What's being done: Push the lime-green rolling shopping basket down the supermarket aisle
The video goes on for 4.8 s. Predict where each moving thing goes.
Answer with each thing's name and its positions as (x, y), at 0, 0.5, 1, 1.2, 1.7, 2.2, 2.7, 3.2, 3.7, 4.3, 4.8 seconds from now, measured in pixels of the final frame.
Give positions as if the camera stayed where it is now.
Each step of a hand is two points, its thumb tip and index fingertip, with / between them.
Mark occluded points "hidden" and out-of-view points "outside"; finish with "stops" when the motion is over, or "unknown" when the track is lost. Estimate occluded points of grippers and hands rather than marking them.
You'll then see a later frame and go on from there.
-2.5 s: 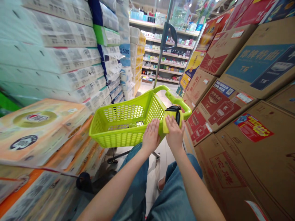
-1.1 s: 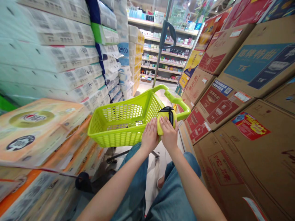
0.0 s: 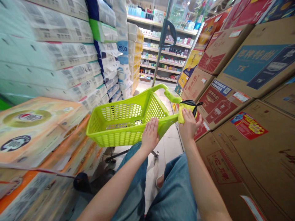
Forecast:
yellow cloth with black trim: (187, 112) (187, 112) (169, 118) (188, 111) (173, 117) (166, 117) (181, 113) (188, 111) (173, 116) (173, 123) (174, 122)
left hand: (157, 134)/(158, 119) (156, 134)/(158, 119) (156, 134)/(158, 119) (157, 134)/(158, 119) (156, 134)/(158, 119) (157, 134)/(157, 119) (156, 134)/(158, 119) (156, 134)/(158, 119) (156, 133)/(159, 119) (160, 131)/(169, 118) (163, 131)/(170, 117)
right hand: (184, 120)/(181, 110) (185, 121)/(182, 110) (170, 127)/(163, 118) (188, 120)/(183, 110) (175, 126)/(167, 118) (164, 127)/(158, 118) (178, 122)/(173, 112) (188, 119)/(182, 111) (173, 127)/(167, 118) (171, 134)/(170, 122) (171, 132)/(173, 120)

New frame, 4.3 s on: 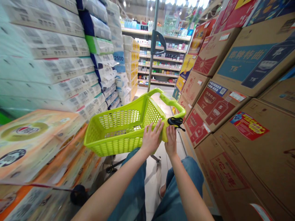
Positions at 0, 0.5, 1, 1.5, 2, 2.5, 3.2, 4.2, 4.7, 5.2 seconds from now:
yellow cloth with black trim: (170, 127) (171, 126) (177, 121) (173, 124) (177, 121) (178, 121) (182, 119) (183, 118) (184, 116) (182, 117)
right hand: (169, 139)/(167, 127) (169, 137)/(170, 124) (177, 130)/(172, 121) (172, 134)/(166, 125) (177, 131)/(172, 120) (178, 131)/(174, 120) (179, 131)/(178, 118) (180, 128)/(179, 117) (182, 127)/(185, 115) (180, 130)/(181, 117)

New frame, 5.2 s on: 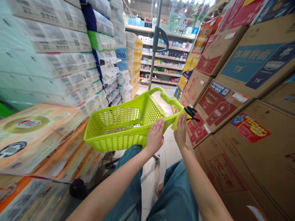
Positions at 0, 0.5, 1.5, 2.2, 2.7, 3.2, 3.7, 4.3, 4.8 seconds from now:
yellow cloth with black trim: (182, 117) (181, 117) (176, 119) (179, 119) (181, 118) (180, 117) (184, 115) (180, 116) (178, 117)
left hand: (160, 136)/(164, 120) (161, 135)/(164, 120) (161, 136)/(165, 120) (161, 136)/(165, 120) (161, 137)/(164, 120) (162, 137)/(164, 120) (166, 134)/(165, 120) stops
right hand: (180, 130)/(181, 117) (178, 130)/(179, 116) (174, 132)/(173, 118) (179, 130)/(175, 117) (178, 130)/(178, 117) (177, 130)/(178, 117) (180, 128)/(182, 114) (176, 128)/(178, 116) (176, 129)/(175, 117)

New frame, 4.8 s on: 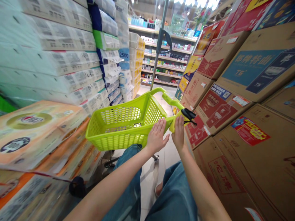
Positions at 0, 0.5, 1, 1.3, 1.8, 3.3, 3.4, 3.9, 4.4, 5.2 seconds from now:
yellow cloth with black trim: (179, 118) (178, 119) (174, 122) (186, 115) (182, 118) (174, 124) (177, 123) (180, 119) (175, 123) (180, 119)
right hand: (177, 130)/(177, 118) (175, 130)/(176, 119) (173, 132)/(171, 121) (181, 128)/(186, 115) (179, 130)/(180, 118) (167, 131)/(173, 123) (172, 130)/(178, 120) (174, 128)/(182, 116) (169, 132)/(173, 123) unknown

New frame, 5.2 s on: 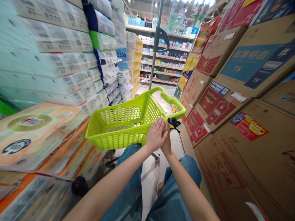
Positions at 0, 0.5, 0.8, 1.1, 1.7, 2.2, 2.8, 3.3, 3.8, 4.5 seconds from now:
yellow cloth with black trim: (179, 117) (182, 115) (172, 122) (176, 120) (171, 124) (182, 115) (173, 122) (176, 120) (178, 118) (172, 123)

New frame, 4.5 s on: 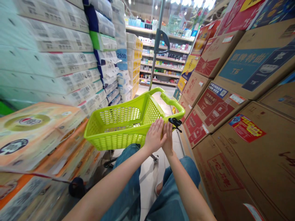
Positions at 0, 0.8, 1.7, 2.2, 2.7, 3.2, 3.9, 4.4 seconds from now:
lime-green shopping cart: (132, 122) (132, 122) (132, 122) (134, 122) (137, 123) (145, 120) (154, 117) (154, 121)
yellow cloth with black trim: (171, 124) (170, 127) (175, 120) (179, 115) (180, 125) (163, 135) (152, 127) (155, 134)
left hand: (166, 134)/(164, 120) (166, 134)/(164, 120) (166, 134)/(164, 120) (166, 134)/(165, 120) (163, 135)/(162, 124) (140, 123)/(144, 124) (148, 130)/(149, 120) (150, 138)/(151, 125)
right hand: (163, 133)/(166, 123) (159, 136)/(162, 127) (171, 129)/(171, 118) (179, 119)/(175, 115) (175, 129)/(172, 124) (165, 141)/(157, 128) unknown

